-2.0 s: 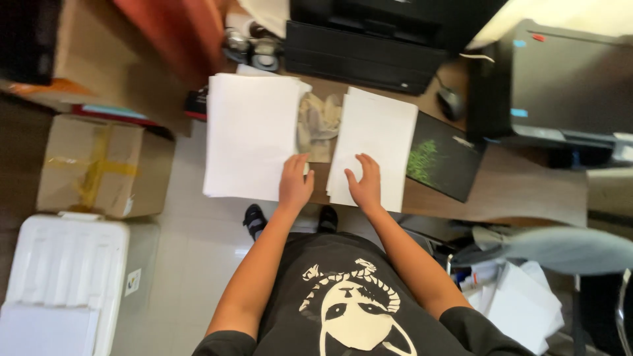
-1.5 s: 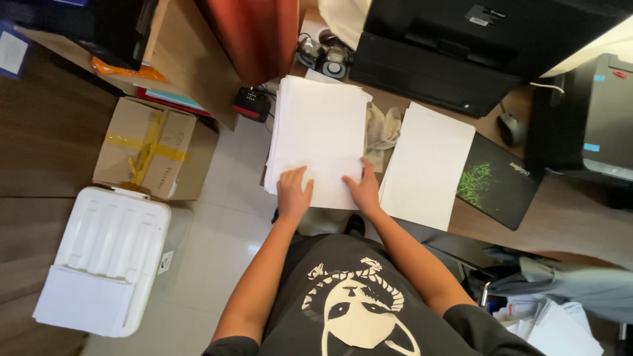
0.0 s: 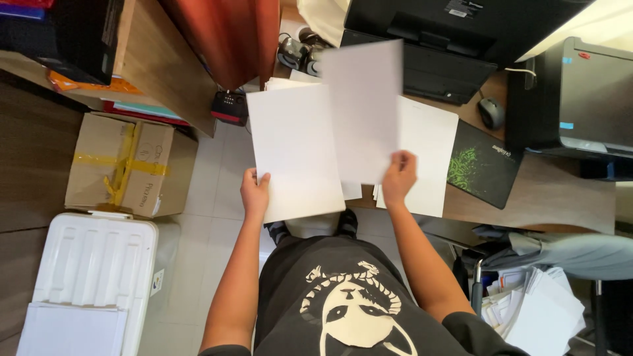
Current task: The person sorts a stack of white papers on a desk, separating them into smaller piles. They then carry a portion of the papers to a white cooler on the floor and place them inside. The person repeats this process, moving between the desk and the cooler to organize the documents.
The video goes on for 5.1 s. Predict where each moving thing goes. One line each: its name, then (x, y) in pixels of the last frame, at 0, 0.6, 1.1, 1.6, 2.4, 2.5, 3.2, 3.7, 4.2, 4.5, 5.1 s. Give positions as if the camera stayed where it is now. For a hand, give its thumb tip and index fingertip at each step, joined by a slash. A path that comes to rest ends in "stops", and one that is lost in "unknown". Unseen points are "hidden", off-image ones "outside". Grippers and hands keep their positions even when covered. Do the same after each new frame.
few white sheets: (296, 153) (302, 156) (304, 152) (307, 159) (318, 155) (315, 163) (338, 165) (364, 166) (411, 197) stops
bunch of white sheets: hidden hidden hidden hidden hidden hidden hidden (289, 192) (289, 192) (289, 192) (309, 214)
left hand: (268, 174)/(260, 171) (271, 176)/(265, 166) (274, 177)/(270, 162) (272, 179)/(262, 168) (284, 170)/(277, 162) (281, 166)/(280, 164) (305, 178)/(302, 165) (331, 180)/(326, 166) (326, 184)/(311, 166) (305, 192)/(289, 169) (294, 192)/(278, 171)
right hand: (397, 154)/(397, 154) (424, 157)/(433, 151) (352, 171)/(354, 161) (346, 175)/(366, 159) (364, 164)/(370, 152) (353, 174)/(359, 158) (359, 186)/(367, 169) (387, 180)/(393, 169) (367, 182)/(382, 167) (347, 189)/(354, 175) (352, 184)/(357, 179)

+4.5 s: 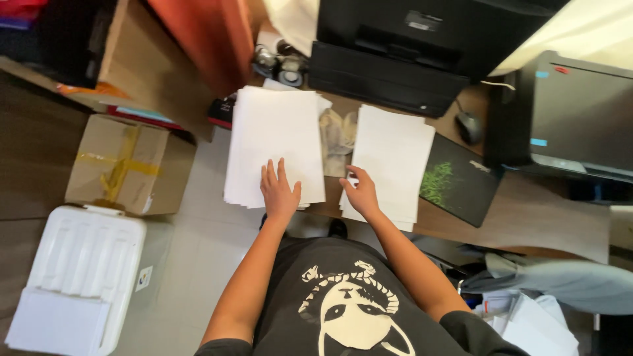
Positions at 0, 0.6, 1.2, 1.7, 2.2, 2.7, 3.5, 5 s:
bunch of white sheets: (278, 146) (284, 169) (283, 172) (288, 190) (283, 188) (259, 194) (253, 200) (258, 214)
left hand: (299, 183)/(282, 161) (288, 184)/(271, 162) (279, 175)/(270, 166) (278, 179)/(278, 182) (279, 184)/(281, 187) (263, 187)/(247, 167) (259, 183)/(249, 176) (274, 180)/(275, 180)
right hand: (342, 180)/(349, 166) (347, 175)/(353, 170) (353, 179)/(355, 173) (352, 188)/(354, 182) (350, 192)/(352, 187) (361, 185)/(363, 178) (350, 186)/(349, 181) (341, 192)/(341, 187)

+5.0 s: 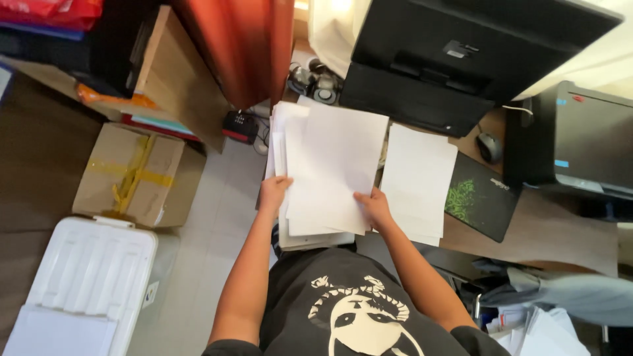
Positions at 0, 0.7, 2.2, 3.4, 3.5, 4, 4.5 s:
bunch of white sheets: (331, 173) (342, 159) (312, 165) (301, 138) (296, 132) (341, 153) (352, 167)
left hand: (291, 176)/(291, 176) (282, 179)/(274, 162) (272, 169)/(267, 160) (271, 161)/(262, 147) (270, 161)/(259, 147) (311, 176)/(299, 163) (328, 180)/(313, 163)
right hand: (355, 191)/(355, 187) (378, 181)/(378, 177) (348, 184)/(359, 171) (330, 159)/(335, 148) (327, 158)/(328, 148) (372, 183)/(379, 168) (372, 193)/(391, 177)

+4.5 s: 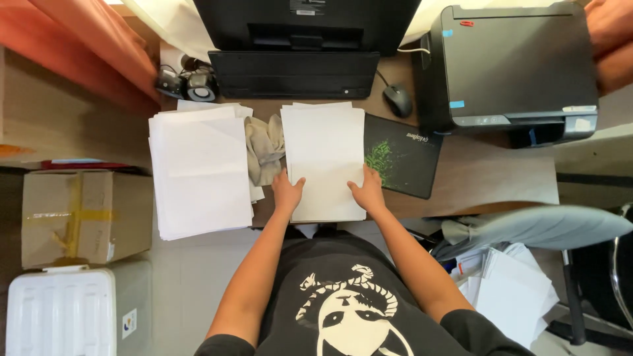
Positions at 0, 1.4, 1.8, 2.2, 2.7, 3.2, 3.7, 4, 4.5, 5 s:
stack of white paper: (324, 163) (349, 170) (383, 177) (350, 182) (347, 179) (343, 180) (346, 148) (335, 145) (323, 153) (330, 199)
left hand: (304, 179)/(286, 166) (321, 179)/(312, 166) (321, 188)/(303, 173) (312, 196)/(306, 187) (333, 188)/(308, 176) (324, 192)/(321, 183) (313, 175)/(313, 158) (310, 173)/(303, 155) (312, 175)/(311, 171) (316, 175)/(317, 167)
right hand: (350, 183)/(366, 163) (372, 181)/(372, 169) (397, 193)/(400, 185) (373, 192)/(376, 183) (369, 190)/(374, 181) (364, 192)/(365, 179) (375, 173)/(372, 157) (371, 169)/(368, 162) (368, 164)/(368, 157) (370, 161)/(370, 155)

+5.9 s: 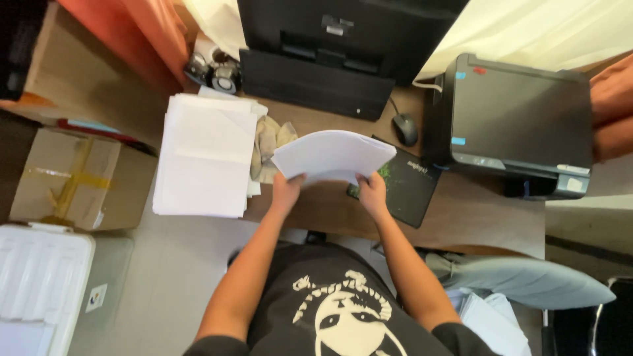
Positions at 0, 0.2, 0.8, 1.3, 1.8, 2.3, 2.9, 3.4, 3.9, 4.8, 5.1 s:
stack of white paper: (332, 158) (334, 169) (173, 214) (10, 354) outside outside outside outside outside stops
left hand: (304, 175)/(303, 169) (301, 183)/(299, 178) (189, 241)/(184, 232) outside/(65, 355) outside outside outside outside outside outside outside
right hand: (358, 174)/(359, 171) (350, 179)/(349, 173) (244, 210)/(235, 194) (112, 290)/(106, 285) (50, 318)/(46, 315) outside outside outside outside outside (17, 330)/(20, 318)

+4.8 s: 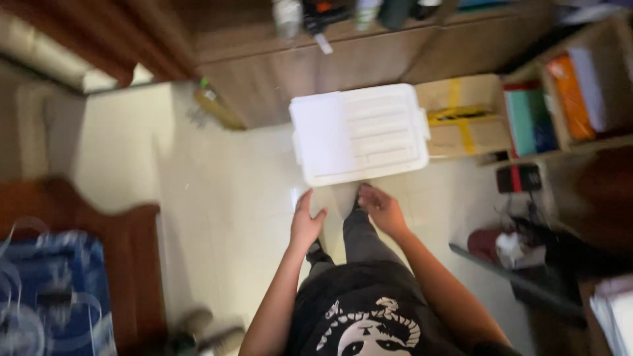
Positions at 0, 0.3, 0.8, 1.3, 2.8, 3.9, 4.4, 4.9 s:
creased white sheet: outside outside outside outside outside (587, 308) (578, 306) (587, 319)
crumpled beige cloth: outside outside outside outside outside outside (610, 342) outside
left hand: (325, 210)/(310, 191) (376, 228)/(369, 200) (517, 284)/(510, 227) outside outside (587, 299)/(594, 292) (590, 296)/(596, 289) (598, 304)/(607, 299)
right hand: (362, 202)/(362, 189) (418, 238)/(421, 228) (531, 327)/(535, 317) outside outside outside outside outside

